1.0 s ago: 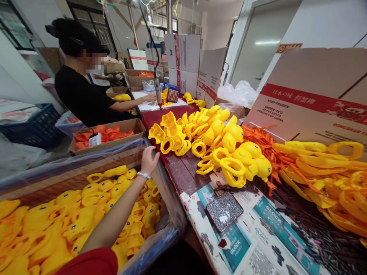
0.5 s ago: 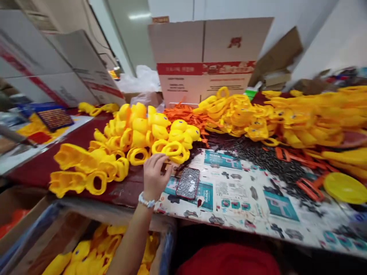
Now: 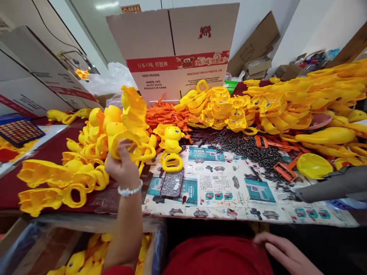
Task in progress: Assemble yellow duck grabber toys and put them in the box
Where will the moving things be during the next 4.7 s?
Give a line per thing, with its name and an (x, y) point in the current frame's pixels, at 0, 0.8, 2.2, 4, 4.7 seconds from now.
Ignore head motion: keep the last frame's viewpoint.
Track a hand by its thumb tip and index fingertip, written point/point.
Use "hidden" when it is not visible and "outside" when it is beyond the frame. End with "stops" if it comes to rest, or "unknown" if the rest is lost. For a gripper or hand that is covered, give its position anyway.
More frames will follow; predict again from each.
yellow duck shell half with loop handle: (131, 126) (215, 196) (212, 191) (205, 191) (215, 202)
left hand: (129, 153)/(140, 146) (227, 208)/(223, 184) (219, 195)/(220, 181) (230, 212)/(226, 192) (227, 215)/(223, 192)
right hand: (259, 234)/(246, 226) (209, 141)/(211, 141) (201, 161)/(201, 168) (250, 240)/(252, 236) (210, 167)/(210, 169)

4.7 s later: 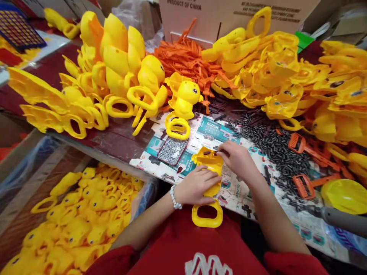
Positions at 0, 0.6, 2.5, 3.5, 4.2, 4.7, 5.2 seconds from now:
yellow duck shell half with loop handle: (208, 182) (206, 180) hidden (208, 166) (209, 165) (211, 163) (209, 155)
bunch of orange plastic levers: (181, 60) (181, 60) (183, 57) outside (189, 71) stops
orange plastic lever with handle: hidden hidden hidden hidden hidden (149, 38) (237, 161)
left hand: (217, 202)/(222, 180) (214, 201)/(222, 180) (184, 61)/(187, 52) outside (185, 57)/(184, 67) (151, 84)/(148, 73) (212, 169)/(224, 165)

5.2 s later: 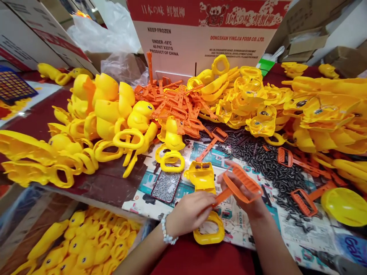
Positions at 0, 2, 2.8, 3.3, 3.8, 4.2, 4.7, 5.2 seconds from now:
yellow duck shell half with loop handle: (204, 191) (204, 191) (204, 191) (214, 202) (209, 221) (205, 225) (208, 229) (209, 229)
yellow duck shell with eye and loop handle: (173, 141) (158, 118) (166, 132) stops
orange plastic lever with handle: (234, 187) (251, 165) (251, 165) (251, 165) (251, 162) outside outside (218, 234)
bunch of small dark plastic pieces: hidden (182, 145) (196, 156) stops
left hand: (210, 206)/(220, 201) (173, 130)/(175, 131) (183, 209)/(191, 212) (233, 244)/(226, 213) (217, 255)/(216, 241) (196, 226)/(202, 206) (218, 237)/(207, 213) (198, 199)/(201, 186)
right hand: (238, 182)/(225, 166) (175, 132)/(175, 125) (262, 191)/(268, 172) (227, 212)/(222, 197) (251, 162)/(251, 159) outside outside/(215, 260) (221, 235)/(215, 214)

